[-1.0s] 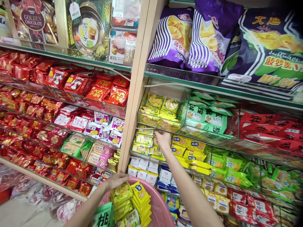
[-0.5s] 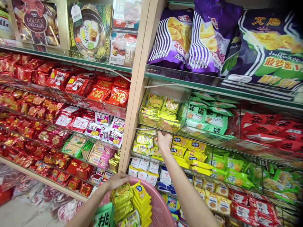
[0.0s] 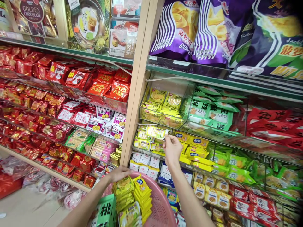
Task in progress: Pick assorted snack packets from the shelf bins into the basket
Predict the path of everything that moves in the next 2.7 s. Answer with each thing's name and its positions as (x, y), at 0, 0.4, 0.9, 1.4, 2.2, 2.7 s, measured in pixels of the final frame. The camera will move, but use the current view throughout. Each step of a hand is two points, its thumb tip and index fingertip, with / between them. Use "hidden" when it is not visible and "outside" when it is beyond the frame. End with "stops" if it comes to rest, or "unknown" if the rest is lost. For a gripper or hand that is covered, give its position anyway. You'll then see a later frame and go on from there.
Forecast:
pink plastic basket: (140, 207) (136, 218) (134, 218) stops
yellow and white snack packet: (156, 132) (148, 171) (130, 204) (128, 209) (128, 208) (128, 205)
right hand: (166, 133)/(166, 137) (160, 171)/(160, 175) (142, 200)/(143, 206) (141, 201)/(140, 210) (127, 222)/outside (130, 225)/(129, 226)

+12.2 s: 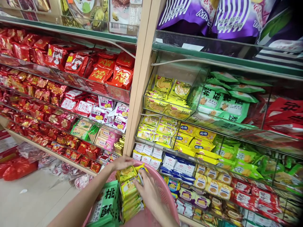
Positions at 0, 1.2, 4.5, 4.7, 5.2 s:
pink plastic basket: (134, 203) (135, 201) outside outside (216, 223)
left hand: (136, 163)/(136, 163) (137, 163)/(136, 162) outside (217, 213)/(207, 203) (203, 187)/(194, 180)
right hand: (137, 181)/(137, 172) (137, 187)/(138, 196) unknown

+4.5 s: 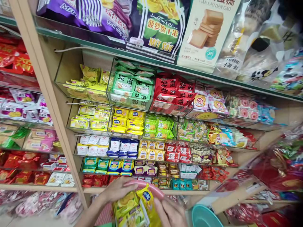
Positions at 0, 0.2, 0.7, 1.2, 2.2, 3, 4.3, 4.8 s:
pink plastic basket: (140, 213) (138, 197) (139, 179) (150, 165) (157, 156) (153, 156) hidden hidden
left hand: (137, 185)/(138, 183) (135, 170)/(136, 168) (132, 157)/(133, 155) (141, 152)/(141, 152) (150, 151)/(148, 151) (146, 150)/(144, 151) unknown

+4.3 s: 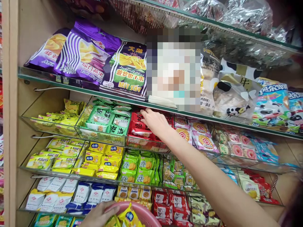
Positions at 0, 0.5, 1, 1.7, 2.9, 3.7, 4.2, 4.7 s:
red walnut cookie packet: (141, 117) (140, 117) (138, 116) (134, 194) outside outside outside hidden
right hand: (143, 118)/(142, 113) (143, 119)/(141, 115) (144, 114)/(142, 113) (142, 193)/(140, 196) outside outside outside outside

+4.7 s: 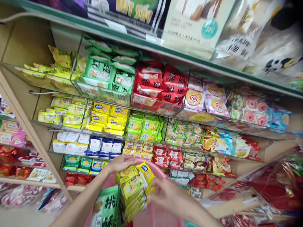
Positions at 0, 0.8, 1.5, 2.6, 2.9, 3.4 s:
pink plastic basket: (137, 202) (134, 179) (133, 178) (129, 199) (127, 206) (128, 213)
red walnut cookie packet: (150, 81) (148, 75) (149, 75) (140, 181) outside outside
left hand: (137, 160)/(137, 159) (130, 158)/(130, 158) (130, 157)/(129, 160) unknown
right hand: (149, 197)/(151, 192) (148, 82)/(146, 77) (152, 77)/(150, 75) (145, 177)/(146, 174) outside outside

